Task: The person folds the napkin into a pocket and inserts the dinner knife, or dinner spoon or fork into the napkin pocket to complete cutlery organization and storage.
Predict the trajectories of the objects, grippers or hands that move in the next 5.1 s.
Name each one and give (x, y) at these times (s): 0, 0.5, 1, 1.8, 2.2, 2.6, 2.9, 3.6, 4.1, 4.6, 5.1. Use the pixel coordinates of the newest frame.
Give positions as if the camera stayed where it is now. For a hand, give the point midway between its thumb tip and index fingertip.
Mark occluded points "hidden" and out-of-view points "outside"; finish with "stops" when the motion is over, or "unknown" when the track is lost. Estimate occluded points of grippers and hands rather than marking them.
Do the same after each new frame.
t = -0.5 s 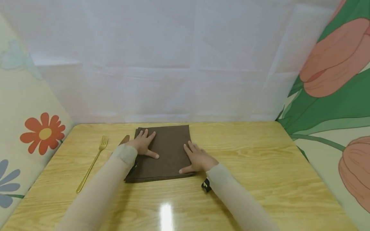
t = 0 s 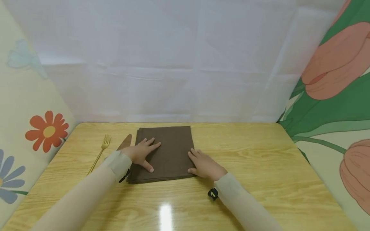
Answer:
brown cloth napkin: (164, 153) (164, 153) (164, 152) (175, 150) (177, 150) (179, 150) (180, 151) (181, 151) (180, 148) stops
left hand: (147, 155) (150, 151) (150, 148) (155, 150) (156, 149) (159, 151) (160, 153) (164, 156) (167, 158) (165, 158) (165, 161)
right hand: (177, 160) (174, 160) (164, 162) (172, 155) (176, 154) (178, 153) (179, 152) (181, 153) (181, 149) stops

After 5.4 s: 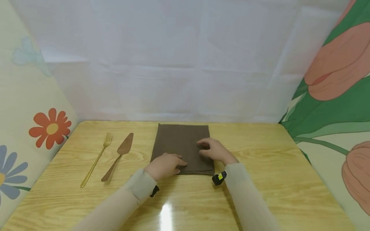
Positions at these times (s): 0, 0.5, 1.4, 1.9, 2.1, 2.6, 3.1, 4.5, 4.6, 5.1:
left hand: (171, 167) (173, 168) (176, 168) (178, 162) (176, 157) (169, 145) (167, 141) (150, 136) stops
right hand: (187, 146) (200, 151) (195, 150) (191, 143) (191, 141) (196, 137) (193, 133) (182, 130) stops

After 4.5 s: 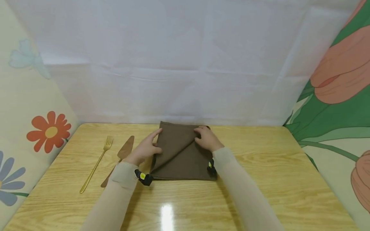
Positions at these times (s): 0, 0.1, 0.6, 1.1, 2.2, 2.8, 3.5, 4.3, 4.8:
left hand: (151, 139) (150, 139) (150, 137) (170, 148) (146, 170) (146, 171) (147, 175) (142, 143) (145, 134)
right hand: (183, 133) (183, 134) (182, 134) (178, 136) (186, 135) (173, 149) (167, 159) (154, 169) (146, 181)

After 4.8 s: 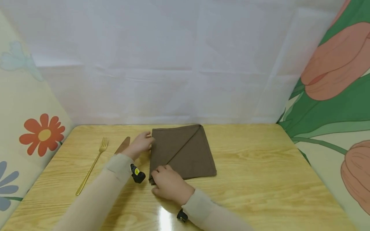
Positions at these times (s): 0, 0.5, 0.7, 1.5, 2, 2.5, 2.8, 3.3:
brown cloth napkin: (181, 151) (182, 152) (183, 152) (184, 151) (183, 151) (168, 146) (137, 137) hidden
left hand: (141, 135) (144, 134) (144, 133) (145, 132) (146, 132) (133, 116) (121, 98) unknown
right hand: (143, 182) (145, 185) (146, 185) (146, 180) (153, 178) (146, 165) (136, 166) unknown

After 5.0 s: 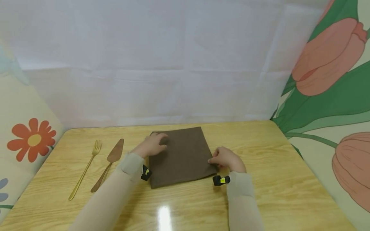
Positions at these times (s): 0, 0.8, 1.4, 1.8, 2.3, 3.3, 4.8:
left hand: (156, 140) (146, 158) (144, 155) (149, 139) (159, 147) (161, 159) (161, 159)
right hand: (200, 160) (201, 161) (193, 149) (184, 156) (179, 162) (184, 153) (185, 155)

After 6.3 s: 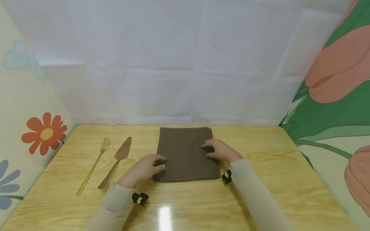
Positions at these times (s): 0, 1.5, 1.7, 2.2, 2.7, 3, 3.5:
left hand: (155, 163) (150, 168) (150, 166) (152, 162) (152, 158) (151, 163) (147, 160)
right hand: (192, 150) (195, 167) (193, 168) (195, 161) (204, 155) (205, 156) (208, 157)

